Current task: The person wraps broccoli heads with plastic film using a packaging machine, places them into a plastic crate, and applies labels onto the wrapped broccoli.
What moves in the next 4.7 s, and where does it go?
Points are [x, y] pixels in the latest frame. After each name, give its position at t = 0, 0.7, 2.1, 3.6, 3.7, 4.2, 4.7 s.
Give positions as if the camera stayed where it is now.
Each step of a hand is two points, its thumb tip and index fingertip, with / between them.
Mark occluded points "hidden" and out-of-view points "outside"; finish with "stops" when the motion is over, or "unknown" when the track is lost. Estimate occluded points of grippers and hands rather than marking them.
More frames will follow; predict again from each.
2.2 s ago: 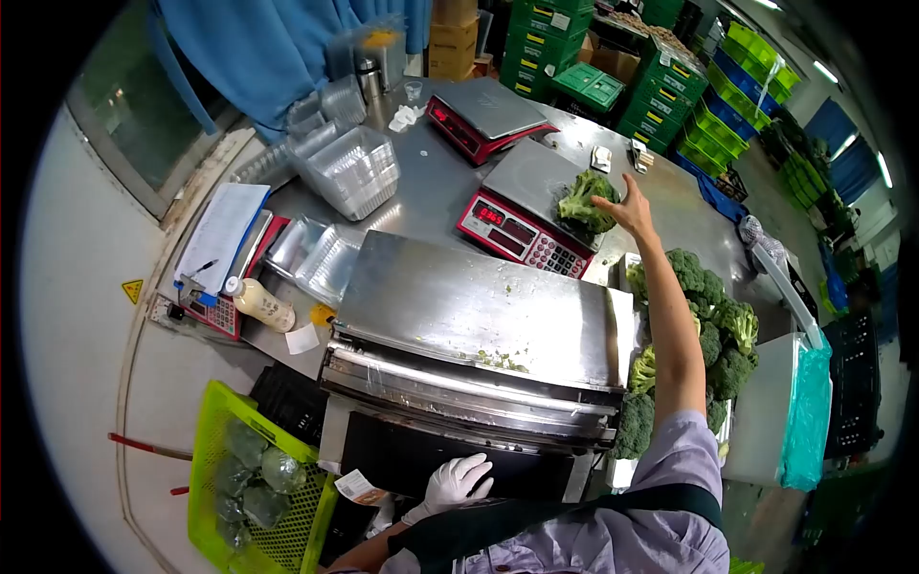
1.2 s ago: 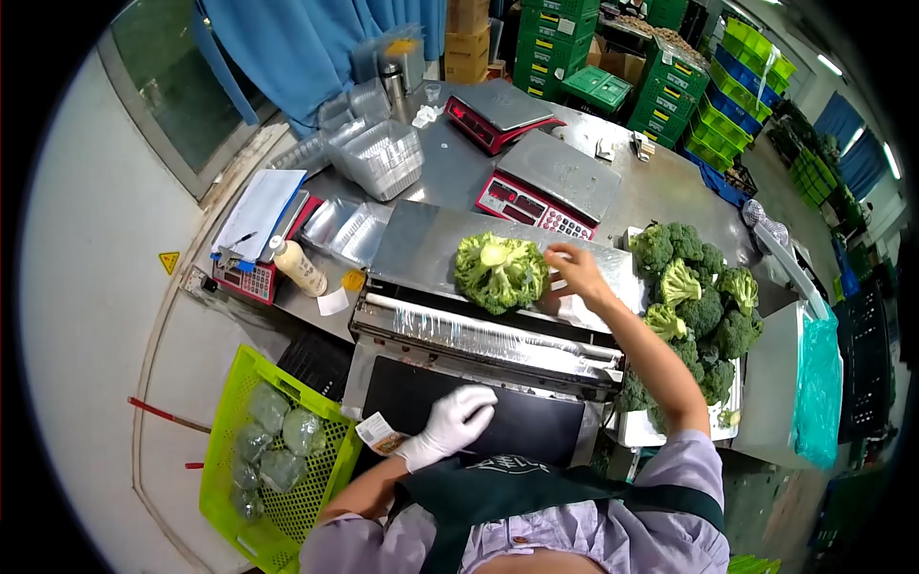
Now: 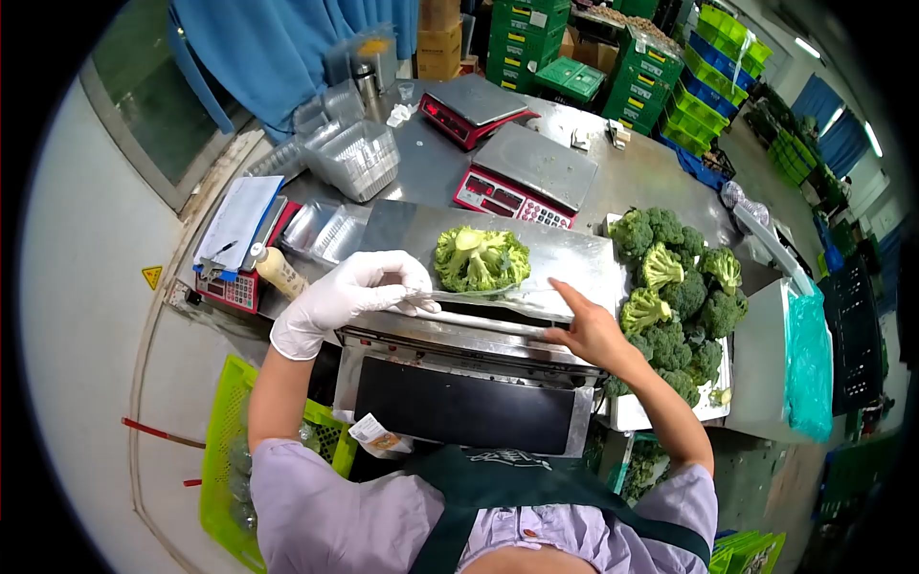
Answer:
broccoli head: [481, 261] [481, 261] [486, 437] [510, 498] [506, 500] [513, 480] [285, 501]
clear plastic film: [485, 298] [488, 218] [476, 328] stops
left hand: [411, 298]/[412, 298] [444, 204]/[443, 162] [432, 461]/[428, 460] [526, 453]/[534, 454] [512, 438]/[526, 437] [491, 482]/[500, 434] [284, 518]/[269, 486]
right hand: [547, 333]/[553, 288] [522, 284]/[540, 195] [538, 458]/[551, 454] [449, 449]/[453, 433] [437, 480]/[441, 465] [565, 384]/[546, 427] [423, 416]/[419, 409]

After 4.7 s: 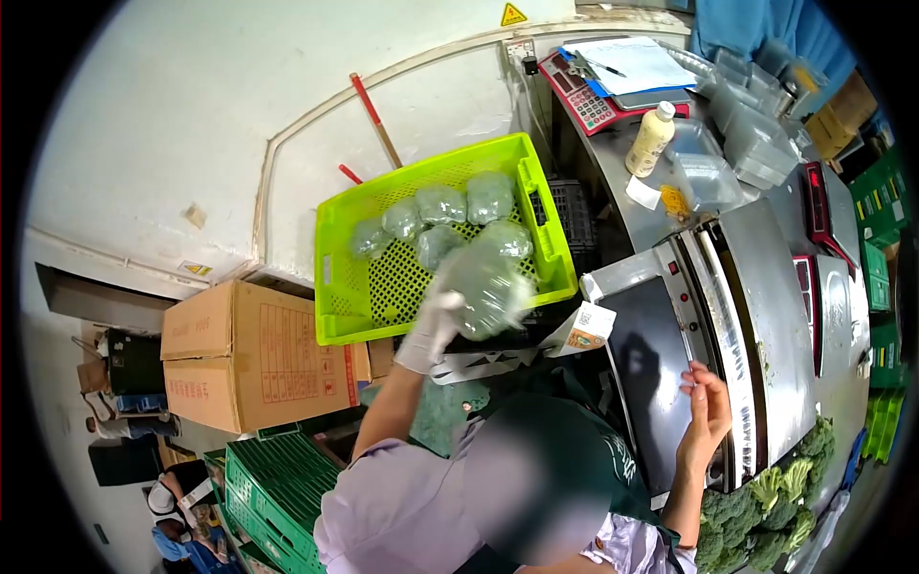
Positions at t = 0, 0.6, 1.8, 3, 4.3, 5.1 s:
broccoli head: [484, 290] [397, 254] [474, 278] stops
broccoli head: hidden hidden [709, 542] [859, 344] [837, 354] [837, 352]
left hand: [457, 298]/[468, 257] [413, 249]/[373, 246] [683, 400]/[702, 392] [690, 430]/[702, 420] stops
right hand: [699, 385]/[694, 374] [611, 389]/[607, 388] [701, 552]/[725, 560] [852, 364]/[860, 350] [836, 376]/[855, 367] [842, 375]/[841, 369]

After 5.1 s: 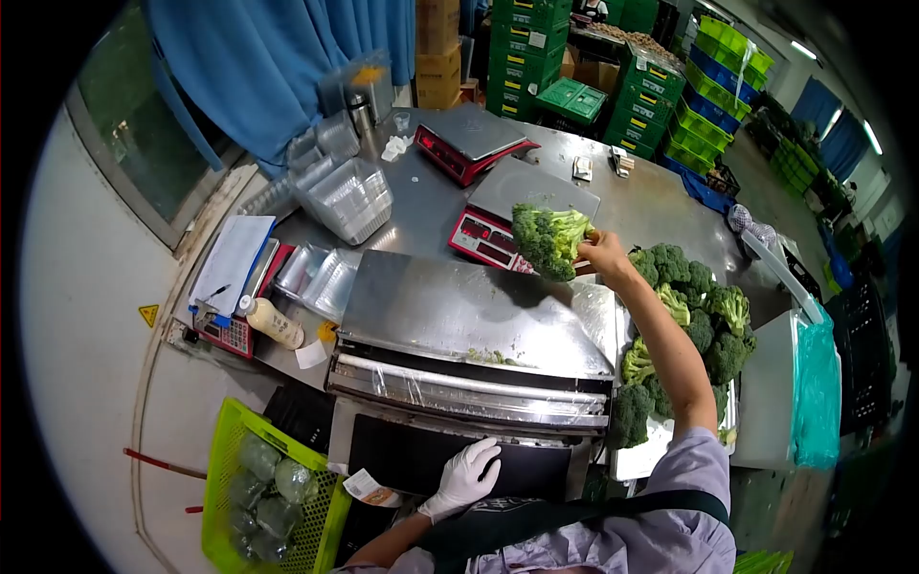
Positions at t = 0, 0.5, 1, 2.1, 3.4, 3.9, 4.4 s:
broccoli head: [550, 240] [485, 330] [487, 328] [487, 368] [477, 485] [489, 564] outside
clear plastic film: [467, 390] [467, 390] [490, 368] [494, 375] [466, 385] stops
left hand: [498, 462]/[497, 450] [485, 459]/[488, 450] [421, 386]/[428, 383] [467, 409]/[459, 340] [434, 471]/[434, 465] [490, 532]/[511, 518] [509, 521]/[532, 515]
right hand: [574, 247]/[569, 243] [524, 338]/[523, 309] [552, 412]/[549, 403] [523, 409]/[533, 348] [505, 485]/[510, 483] [530, 519]/[538, 506] [408, 573]/[417, 560]

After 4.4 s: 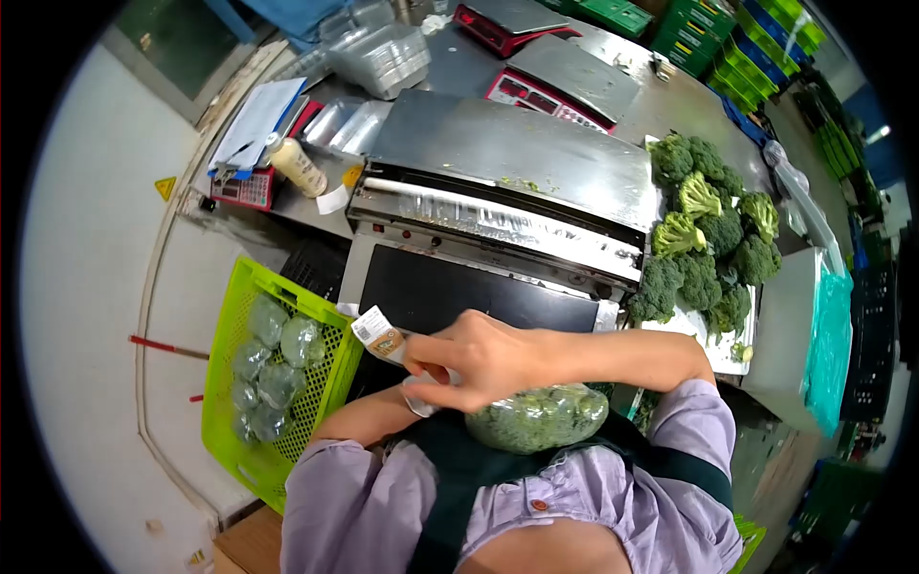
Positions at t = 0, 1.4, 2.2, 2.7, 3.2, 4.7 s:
broccoli head: [537, 416] [243, 478] [261, 452] hidden hidden hidden
broccoli head: [755, 260] [755, 260] [755, 260] [755, 260] [755, 260] [607, 78]
left hand: [537, 351]/[560, 354] [250, 473]/[250, 481] [280, 455]/[279, 462] [260, 425]/[264, 424] [228, 331]/[215, 329] [507, 305]/[509, 286]
right hand: [415, 394]/[429, 374] [417, 341]/[422, 333] [401, 360]/[406, 355] [459, 337]/[460, 330] [717, 260]/[741, 251] [610, 74]/[628, 84]

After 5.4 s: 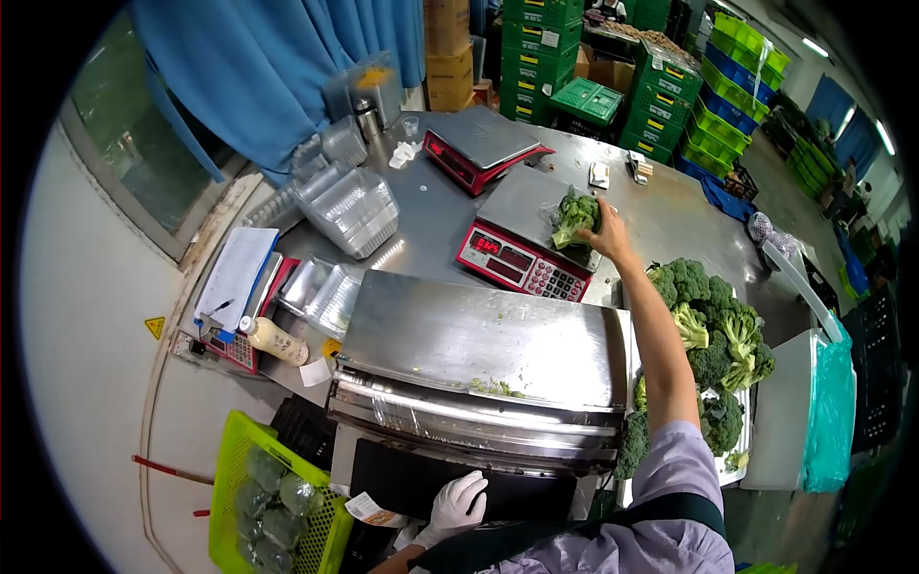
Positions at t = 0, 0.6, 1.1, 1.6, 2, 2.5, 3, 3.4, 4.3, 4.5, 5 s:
broccoli head: [577, 220] [478, 356] [477, 396] [477, 396] [484, 364] [487, 527] [461, 533] [477, 535] outside outside outside
clear plastic film: [474, 413] [474, 413] [480, 404] [487, 412] [499, 368] [481, 461] [467, 415] stops
left hand: [484, 495]/[484, 481] [483, 500]/[484, 488] [421, 420]/[429, 413] [339, 439]/[338, 438] [470, 409]/[462, 326] [452, 518]/[452, 528] [408, 519]/[442, 542] [385, 507]/[394, 513] [517, 553]/[517, 550] [526, 541]/[532, 542] [503, 537]/[527, 540]
right hand: [576, 232]/[598, 198] [504, 327]/[511, 324] [539, 449]/[531, 439] [637, 490]/[633, 460] [502, 401]/[528, 320] [499, 518]/[502, 509] [520, 559]/[522, 559] [573, 498]/[573, 523] [553, 491]/[570, 494] [446, 557]/[447, 560] [511, 526]/[514, 503]

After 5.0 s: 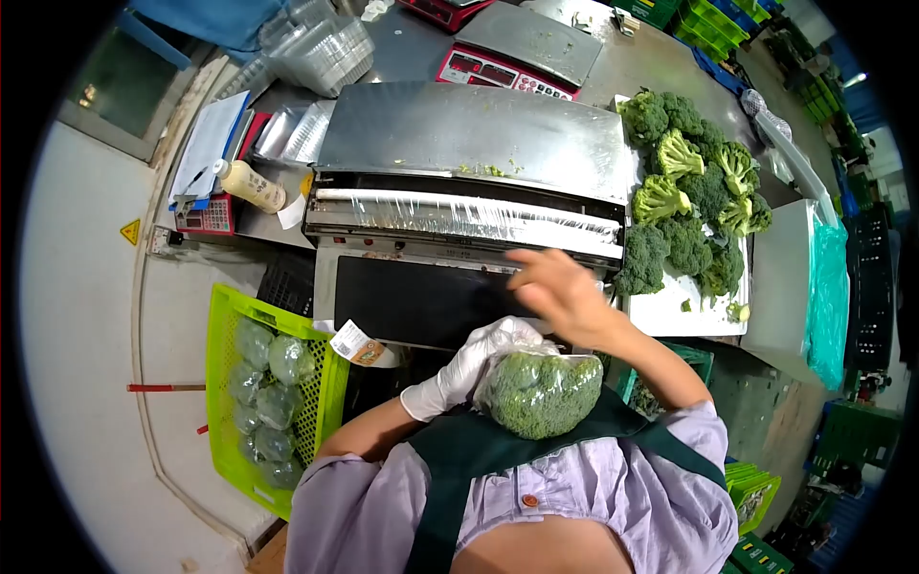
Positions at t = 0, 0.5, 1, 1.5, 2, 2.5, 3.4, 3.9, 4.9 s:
broccoli head: [540, 392] [521, 350] [550, 30] [559, 44] [555, 39] [417, 110] [296, 367] [305, 364] [314, 361]
left hand: [509, 333]/[537, 340] [462, 340]/[515, 292] [475, 314]/[472, 297] [477, 308]/[471, 294] [474, 308]/[467, 296] [411, 291]/[385, 245] [285, 366]/[288, 373] [276, 369]/[287, 359] [330, 365]/[312, 356]
right hand: [518, 304]/[518, 280] [553, 351]/[543, 312] [562, 22]/[579, 33] [571, 33]/[605, 29] [546, 52]/[572, 22] [451, 145]/[437, 61] [406, 344]/[392, 319] [431, 364]/[422, 338] [478, 361]/[471, 339]

